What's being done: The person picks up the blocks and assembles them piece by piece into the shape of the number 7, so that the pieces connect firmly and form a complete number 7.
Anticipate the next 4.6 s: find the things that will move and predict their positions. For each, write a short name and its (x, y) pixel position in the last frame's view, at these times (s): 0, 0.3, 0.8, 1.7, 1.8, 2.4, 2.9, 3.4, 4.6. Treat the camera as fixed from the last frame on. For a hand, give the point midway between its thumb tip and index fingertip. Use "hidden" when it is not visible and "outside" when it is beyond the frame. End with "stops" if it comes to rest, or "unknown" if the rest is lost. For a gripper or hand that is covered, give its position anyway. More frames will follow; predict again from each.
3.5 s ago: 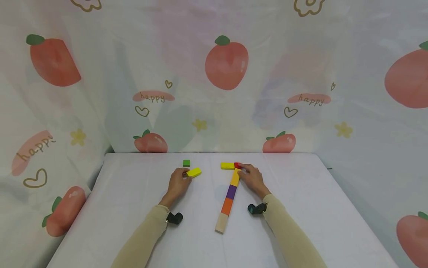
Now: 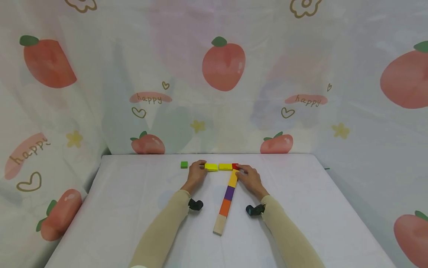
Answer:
left hand: (214, 166) (215, 165) (215, 166) (215, 165) (215, 165) (212, 164) (211, 163) (205, 162) (188, 161)

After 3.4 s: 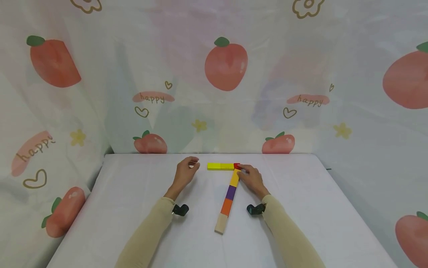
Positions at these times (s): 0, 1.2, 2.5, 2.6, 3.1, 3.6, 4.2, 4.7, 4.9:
left hand: (207, 161) (190, 160) (192, 164) stops

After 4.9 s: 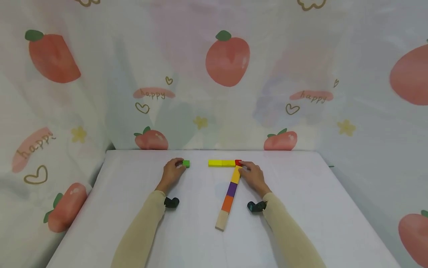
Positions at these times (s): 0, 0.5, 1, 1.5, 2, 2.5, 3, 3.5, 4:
green cube block: (187, 163) (188, 162) (192, 162) (196, 161) (198, 162) (201, 161) (203, 162) stops
left hand: (192, 163) (194, 162) (198, 161) (202, 161) (204, 162) (207, 161) (209, 162) stops

